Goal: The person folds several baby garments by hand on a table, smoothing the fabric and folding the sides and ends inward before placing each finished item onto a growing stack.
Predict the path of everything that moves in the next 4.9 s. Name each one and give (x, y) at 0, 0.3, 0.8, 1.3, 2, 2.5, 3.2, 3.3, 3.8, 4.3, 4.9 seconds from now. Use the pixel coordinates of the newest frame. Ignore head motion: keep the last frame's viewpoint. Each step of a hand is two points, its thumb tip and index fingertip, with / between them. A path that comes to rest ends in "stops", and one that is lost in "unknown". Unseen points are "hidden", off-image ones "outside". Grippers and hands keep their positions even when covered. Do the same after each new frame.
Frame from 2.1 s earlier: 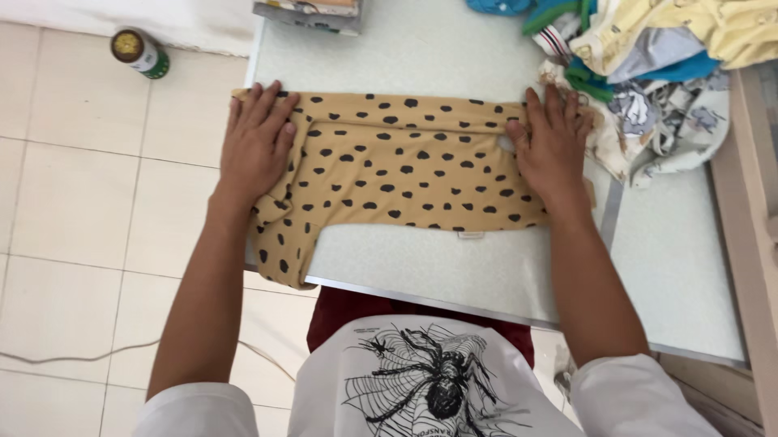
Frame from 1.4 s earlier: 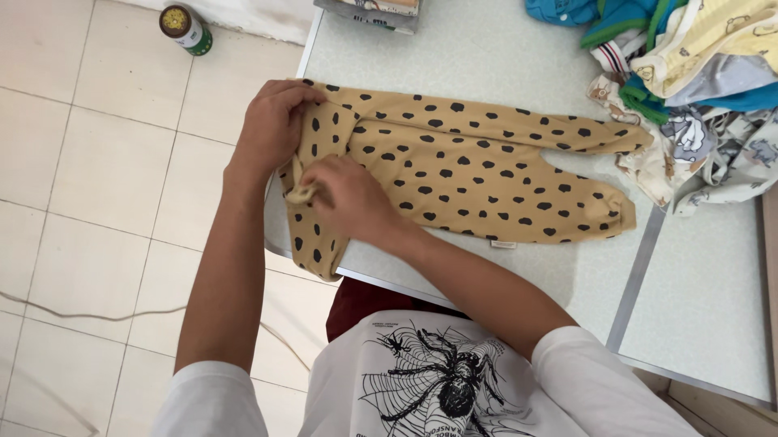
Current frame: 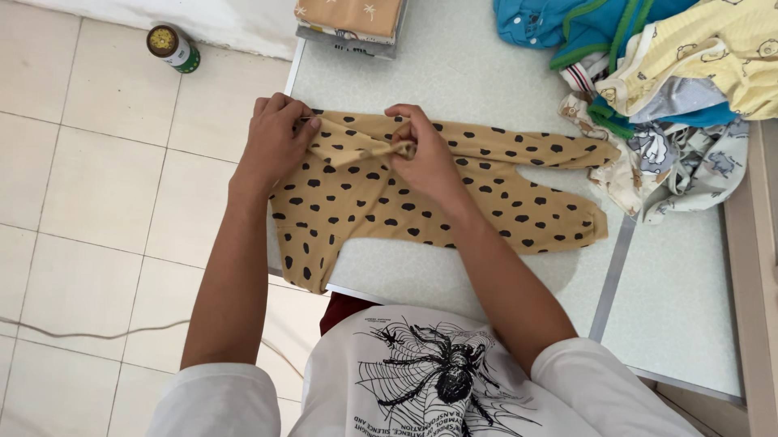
tan baby romper with black spots: (413, 185) (412, 184) (411, 182) (412, 180) (415, 182) (414, 179) (423, 181) (428, 180) (432, 176) (433, 204) (467, 216)
left hand: (316, 122)/(311, 119) (316, 117)/(312, 117) (321, 123)/(310, 113) (327, 130)/(313, 108) (332, 136)/(312, 104) (345, 141)/(316, 99) (392, 145)/(388, 107) (420, 150)/(424, 118) (412, 140)/(413, 107) (377, 167)/(376, 137) (416, 176)/(415, 146)
right hand: (387, 155)/(393, 128) (417, 143)/(398, 145) (403, 139)/(411, 131) (416, 120)/(424, 115) (420, 130)/(426, 125) (417, 146)/(418, 126) (522, 221)/(536, 192) (522, 221)/(538, 191) (514, 179)/(539, 145) (512, 221)/(541, 188) (548, 230)/(593, 200)

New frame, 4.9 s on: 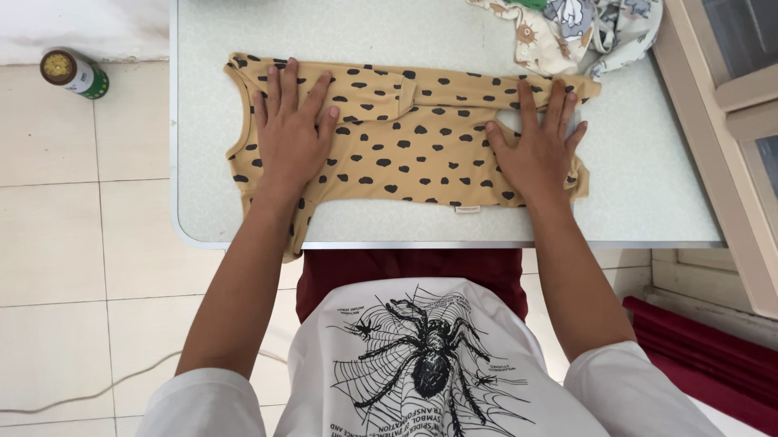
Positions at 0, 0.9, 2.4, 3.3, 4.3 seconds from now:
left hand: (334, 107)/(325, 75) (276, 240)/(270, 227) (252, 116)/(223, 93) (225, 147)/(216, 137) (182, 72)/(180, 81)
right hand: (486, 128)/(523, 83) (521, 219)/(511, 199) (578, 151)/(584, 145) (590, 160)/(596, 144) (507, 150)/(516, 130)

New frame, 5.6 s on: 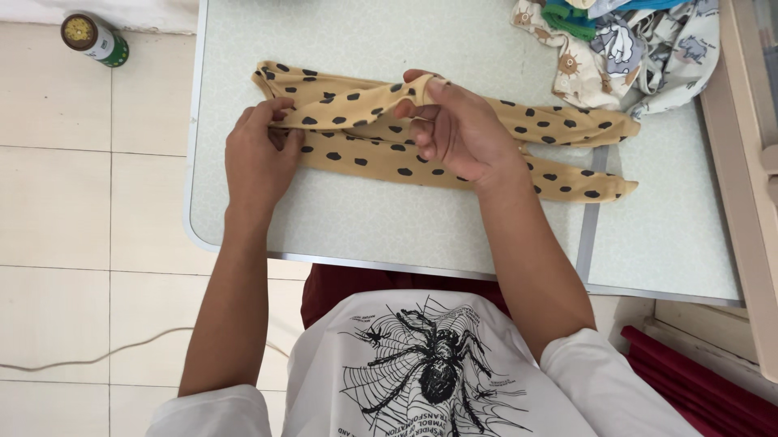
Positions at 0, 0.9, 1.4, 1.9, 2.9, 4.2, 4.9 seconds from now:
tan baby romper with black spots: (419, 136) (428, 134) (426, 135) (429, 134) (424, 136) (445, 138) (443, 138)
left hand: (299, 135)/(288, 104) (286, 142)/(284, 135) (301, 141)/(299, 129) (305, 128)/(301, 109) (265, 155)/(274, 146) (611, 151)/(630, 128) (620, 133)/(633, 111)
right hand: (441, 68)/(408, 74) (420, 123)/(426, 109) (417, 125)/(424, 107) (414, 125)/(416, 107) (388, 149)/(386, 123) (614, 187)/(651, 169) (614, 186)/(633, 178)

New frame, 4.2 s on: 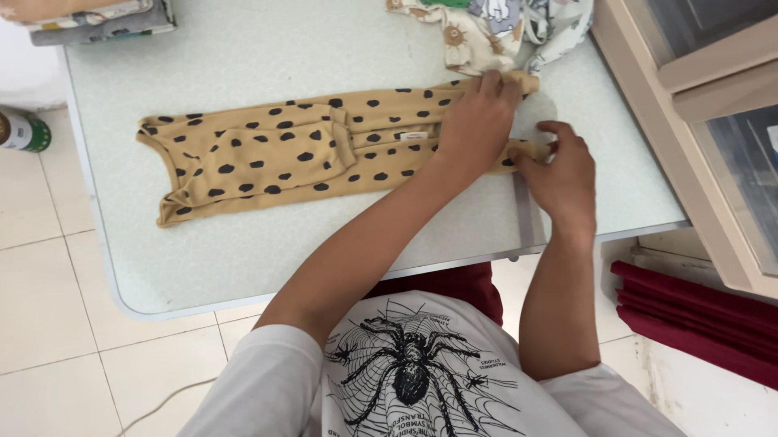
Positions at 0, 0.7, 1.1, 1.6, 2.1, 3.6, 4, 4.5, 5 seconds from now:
tan baby romper with black spots: (343, 148) (345, 148) (338, 150) (302, 151) (264, 155) (232, 156) stops
left hand: (499, 120)/(507, 94) (510, 98)/(513, 76) (499, 85)/(518, 58) (439, 89)/(433, 45) (241, 122)/(215, 60) (137, 147)/(104, 137) (146, 183)/(137, 174) (211, 143)/(196, 113) (201, 146)/(190, 120)
right hand: (513, 154)/(542, 127) (514, 152)/(531, 139) (506, 121)/(546, 90) (418, 141)/(459, 92) (362, 181)/(355, 98) (250, 141)/(242, 114) (250, 138)/(239, 110) (242, 161)/(228, 123) (254, 138)/(249, 116)

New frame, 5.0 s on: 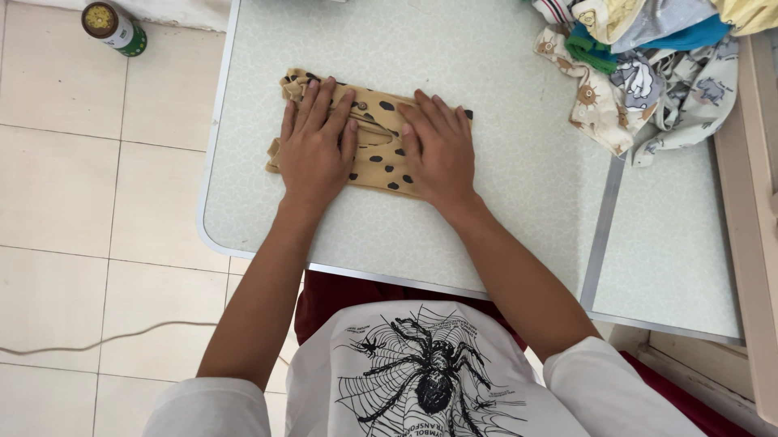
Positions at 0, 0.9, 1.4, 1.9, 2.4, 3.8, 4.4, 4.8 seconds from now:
tan baby romper with black spots: (372, 138) (369, 138) (380, 143) (377, 143) (357, 142) (396, 132) (396, 125) (392, 120)
left hand: (352, 119)/(350, 92) (267, 98)/(289, 68) (283, 91)/(319, 82) (284, 92)/(312, 79) (272, 103)/(288, 94) (373, 88)/(363, 21) (360, 56)/(364, 42) (347, 49)/(350, 54)
right hand: (402, 128)/(401, 106) (359, 156)/(357, 151) (309, 169)/(296, 152) (304, 165)/(292, 150) (334, 121)/(320, 108) (423, 69)/(422, 40) (424, 47)/(419, 34) (411, 67)/(419, 33)

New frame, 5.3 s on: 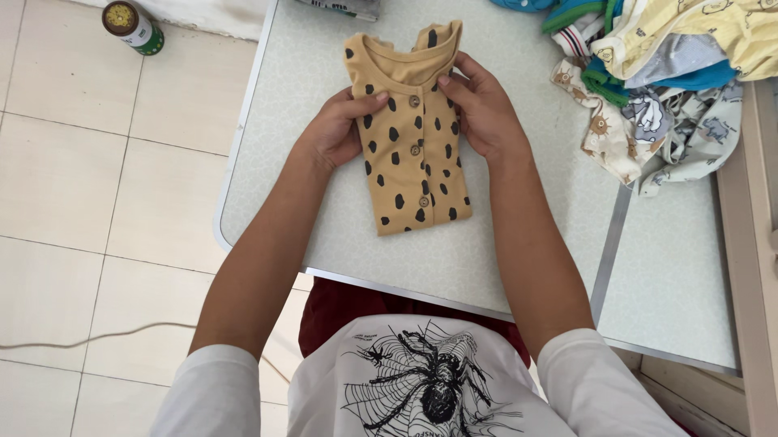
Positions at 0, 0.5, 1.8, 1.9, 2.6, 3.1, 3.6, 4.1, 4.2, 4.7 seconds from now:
tan baby romper with black spots: (411, 138) (410, 136) outside outside outside outside outside outside outside outside
right hand: (440, 80)/(435, 55) (450, 77)/(438, 62) outside outside outside unknown

